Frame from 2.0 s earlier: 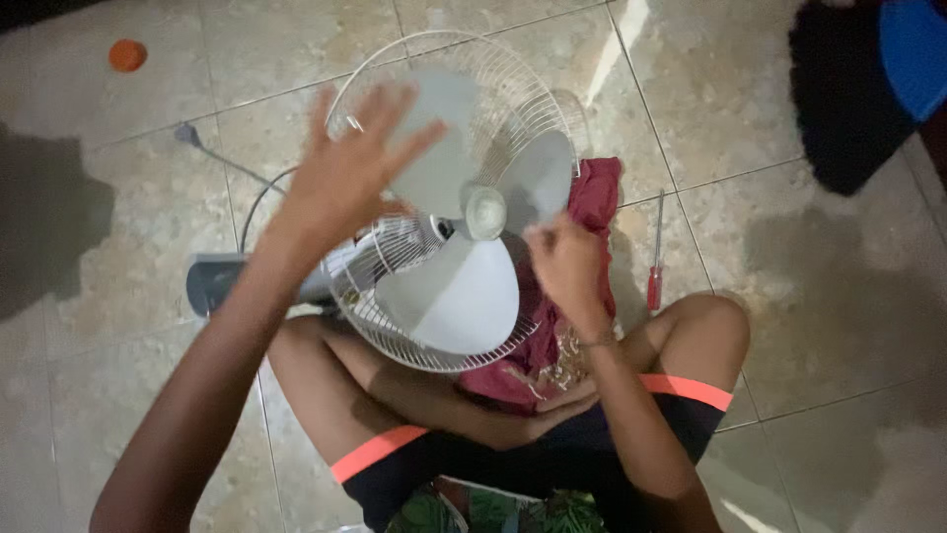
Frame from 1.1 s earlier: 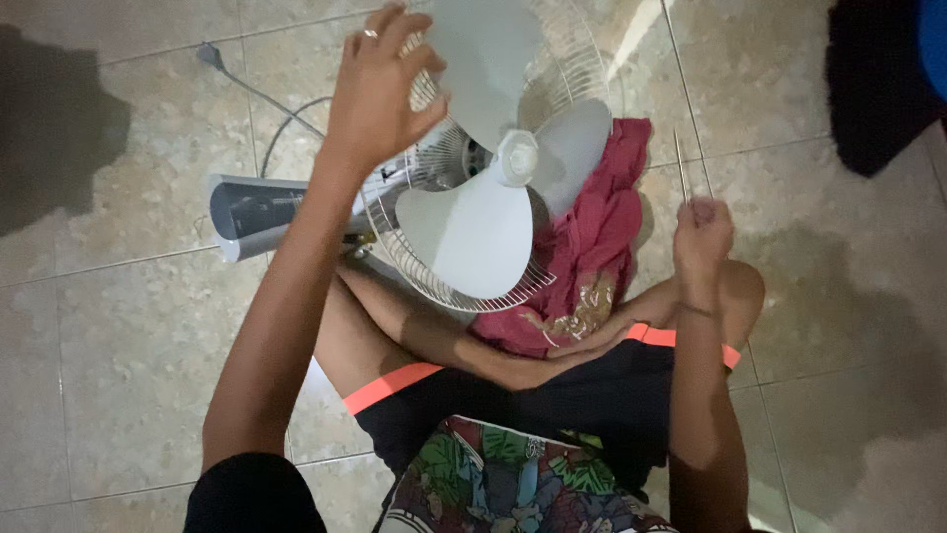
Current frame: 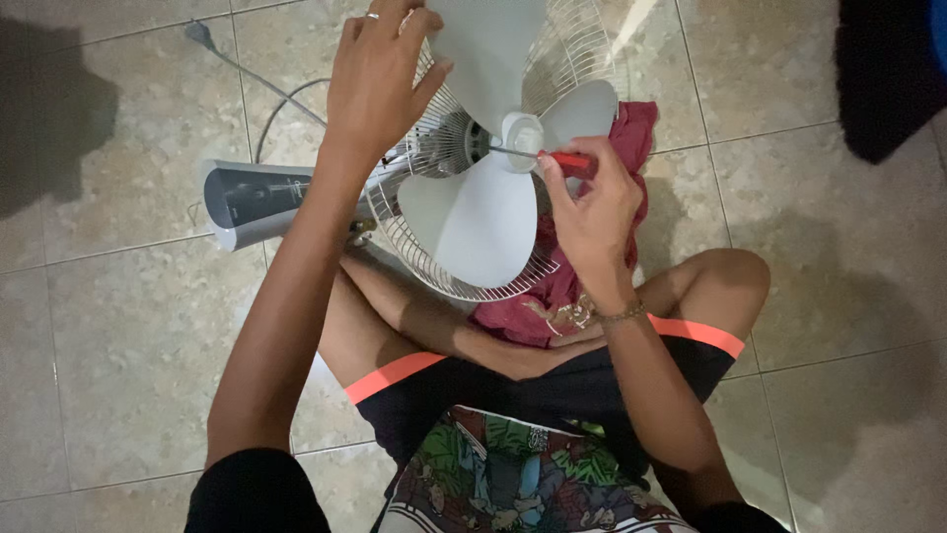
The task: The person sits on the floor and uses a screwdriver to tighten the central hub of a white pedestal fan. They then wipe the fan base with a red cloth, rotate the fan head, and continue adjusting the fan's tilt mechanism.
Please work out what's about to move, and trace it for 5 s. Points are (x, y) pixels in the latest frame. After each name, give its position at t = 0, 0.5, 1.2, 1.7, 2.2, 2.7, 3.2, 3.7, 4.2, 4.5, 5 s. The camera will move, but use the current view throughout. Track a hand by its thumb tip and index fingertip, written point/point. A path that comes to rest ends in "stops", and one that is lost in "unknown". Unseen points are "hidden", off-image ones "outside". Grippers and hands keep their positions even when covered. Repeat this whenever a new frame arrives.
red-handled screwdriver: (543, 157) (520, 156) (529, 156) (525, 165) (526, 165) (527, 163) (517, 170) (543, 144) (550, 138) stops
left hand: (442, 66)/(432, 28) (449, 71)/(436, 11) (447, 71)/(436, 17) (441, 72)/(436, 13) (442, 72)/(434, 15) (445, 69)/(434, 15) (445, 70)/(440, 21) (520, 101)/(533, 47) (508, 156)/(514, 146) (515, 152)/(522, 139) (520, 154)/(519, 137)
right hand: (545, 161)/(569, 150) (518, 162)/(536, 149) (528, 158)/(548, 145) (522, 171)/(540, 155) (524, 171)/(541, 155) (528, 166)/(548, 153) (512, 173)/(535, 165) (538, 144)/(562, 117) (532, 134)/(561, 96) stops

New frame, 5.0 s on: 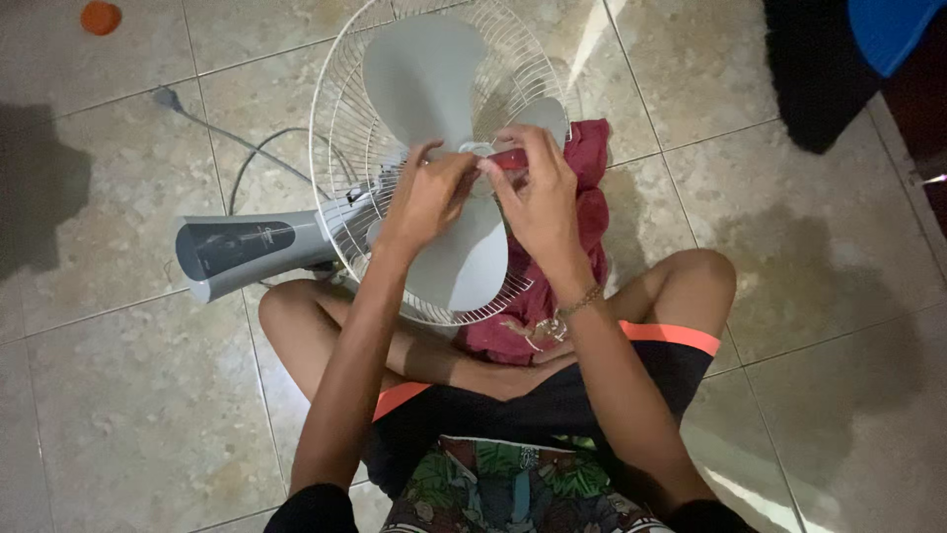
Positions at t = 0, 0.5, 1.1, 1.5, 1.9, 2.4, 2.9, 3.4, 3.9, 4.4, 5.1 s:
red-handled screwdriver: (491, 161) (485, 165) (487, 165) (482, 161) (473, 180) (477, 181) (480, 192) (589, 137) (496, 172) (512, 183) (538, 228)
white and grey pedestal fan: (429, 178) (429, 173) (436, 176) (440, 168) (438, 163) (438, 159) (440, 157) (435, 159) (433, 161) (431, 164) (416, 164)
left hand: (478, 179)/(475, 164) (474, 174)/(473, 159) (473, 179)/(476, 159) (471, 176)/(481, 157) (463, 191)/(472, 165) (463, 190)/(474, 156) (469, 199)/(482, 156) (463, 233)/(437, 200) (456, 261)/(454, 226) (496, 288)/(497, 246) (375, 187)/(392, 151)
right hand: (485, 166)/(504, 130) (480, 168)/(501, 125) (476, 163)/(507, 133) (467, 168)/(489, 132) (463, 187)/(480, 153) (459, 196)/(483, 165) (470, 197)/(481, 169) (628, 131)/(629, 125) (500, 182)/(509, 165) (532, 185)/(541, 177) (560, 236)/(570, 224)

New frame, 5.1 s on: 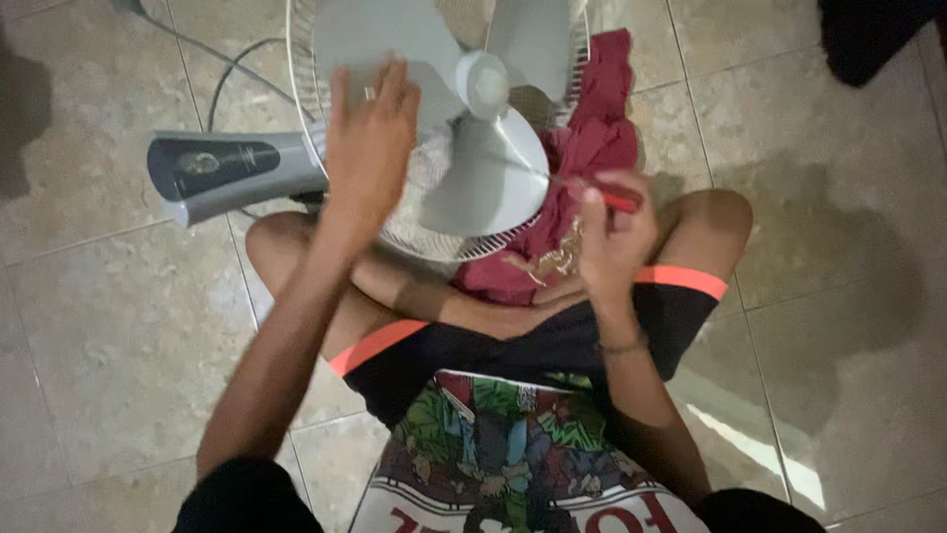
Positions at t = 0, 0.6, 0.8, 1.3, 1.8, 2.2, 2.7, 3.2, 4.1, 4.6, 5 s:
red-handled screwdriver: (570, 182) (541, 172) (545, 175) (534, 150) (529, 142) (531, 122) (536, 138) (556, 152) (563, 167) stops
white and grey pedestal fan: (431, 102) (459, 94) (471, 100) (466, 113) (462, 104) (462, 102) (448, 85) (452, 71) (448, 92) stops
left hand: (383, 130)/(403, 86) (461, 93)/(449, 84) (464, 105)/(465, 95) (430, 91)/(446, 80) (445, 113)/(445, 92) (458, 132)/(452, 92) (510, 129)/(507, 126) (514, 142)/(517, 141) (517, 151)/(524, 141) (521, 147)/(526, 138) (521, 144)/(523, 138)
right hand: (594, 192)/(607, 178) (546, 185)/(559, 169) (547, 190)/(558, 172) (531, 157)/(548, 141) (524, 149)/(539, 131) (522, 118)/(541, 111) (522, 137)/(542, 121) (559, 167)/(579, 145) (586, 159)/(588, 179) (577, 162)/(586, 156) (577, 177)/(587, 168)

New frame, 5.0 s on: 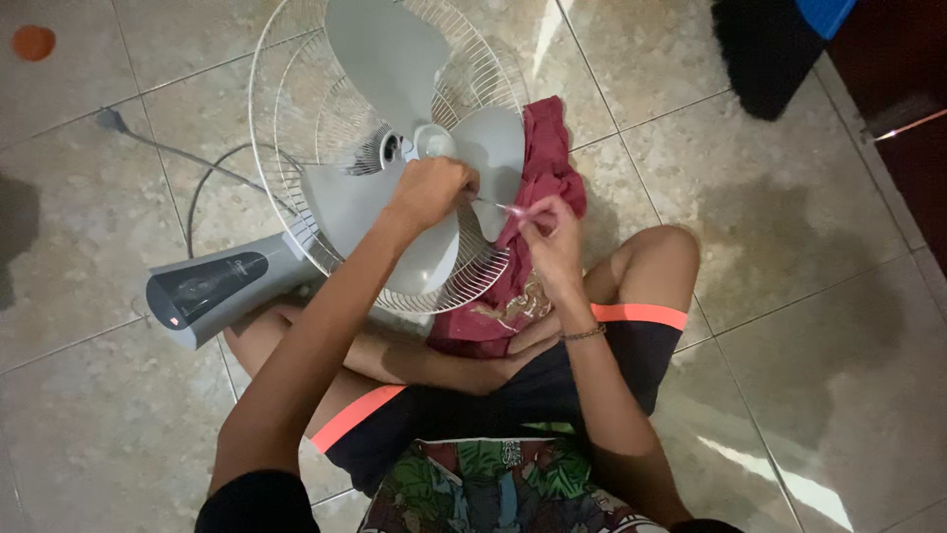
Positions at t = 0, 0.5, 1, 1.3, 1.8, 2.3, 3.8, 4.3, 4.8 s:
red-handled screwdriver: (512, 210) (511, 206) (516, 199) (515, 203) (514, 201) (515, 200) (518, 189) stops
right hand: (521, 220)/(528, 211) (515, 215)/(523, 201) (533, 202)/(538, 194) (534, 198)/(534, 194) (524, 202)/(542, 181) (531, 193)/(531, 193) (539, 196)/(542, 185) (534, 195)/(543, 185) (545, 191)/(540, 187)

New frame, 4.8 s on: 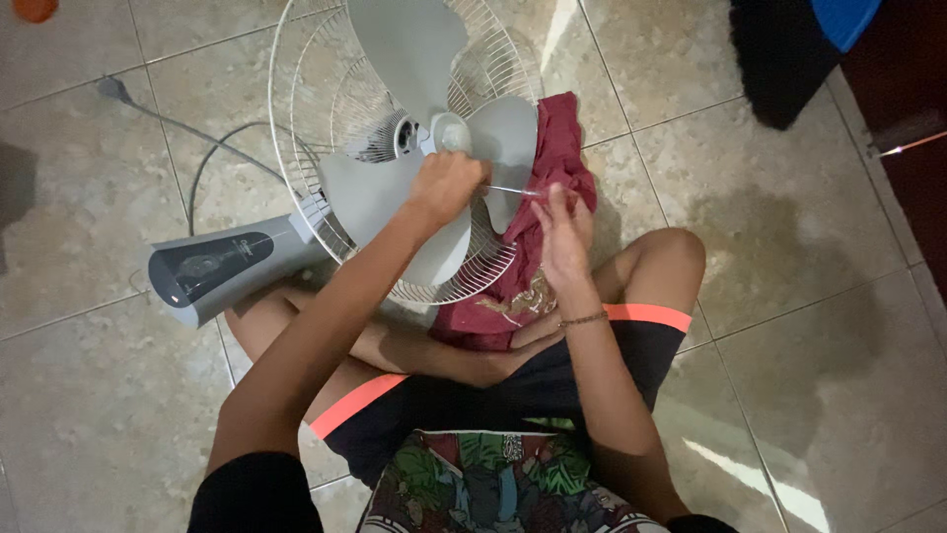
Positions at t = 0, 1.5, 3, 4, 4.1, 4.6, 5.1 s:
red-handled screwdriver: (531, 192) (541, 124) (551, 107) (543, 103) stops
white and grey pedestal fan: (405, 150) (406, 140) (415, 130) stops
left hand: (476, 187)/(479, 183) (478, 134)/(476, 124) (495, 117)/(495, 103) stops
right hand: (557, 191)/(552, 187) (564, 109)/(570, 99) (577, 93)/(589, 73) (567, 94)/(577, 73) (567, 95)/(583, 76) (560, 87)/(561, 84) (563, 90)/(567, 91)

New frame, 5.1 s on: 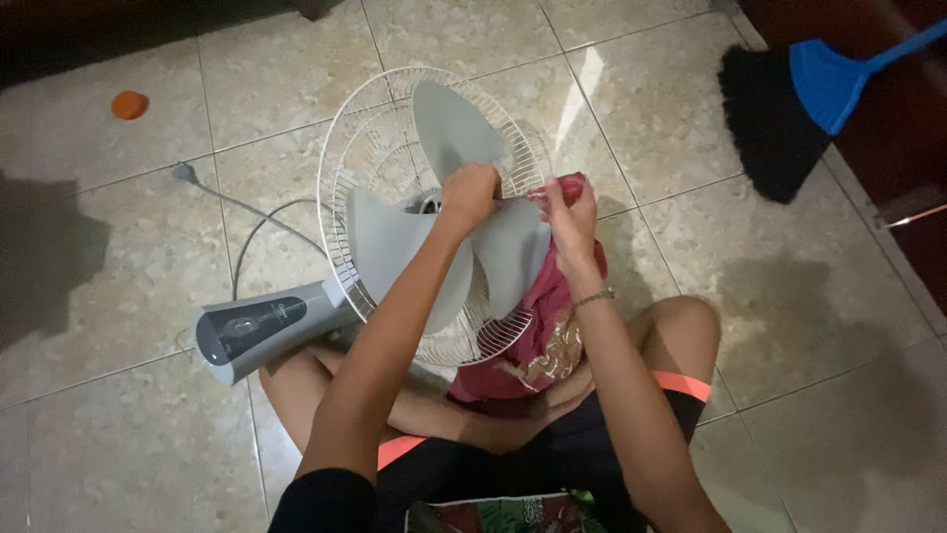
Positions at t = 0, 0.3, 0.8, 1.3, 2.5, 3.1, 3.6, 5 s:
red-handled screwdriver: (536, 194) (536, 195) (537, 193) (536, 198) (531, 194) (531, 196) (531, 199) (446, 190)
white and grey pedestal fan: (426, 218) (427, 218) (429, 219) (428, 218) (425, 216) (423, 216) (424, 218) (407, 226)
left hand: (493, 204)/(493, 194) (494, 207)/(495, 197) (495, 208)/(494, 196) (498, 212)/(493, 198) (495, 207)/(492, 198) (496, 209)/(494, 199) (496, 209)/(494, 201) (440, 206)/(430, 190)
right hand: (551, 186)/(555, 187) (556, 185)/(558, 185) (547, 188)/(551, 176) (547, 192)/(551, 183) (542, 184)/(548, 188) (543, 191)/(547, 184) (537, 196)/(548, 169) (440, 191)/(460, 189)

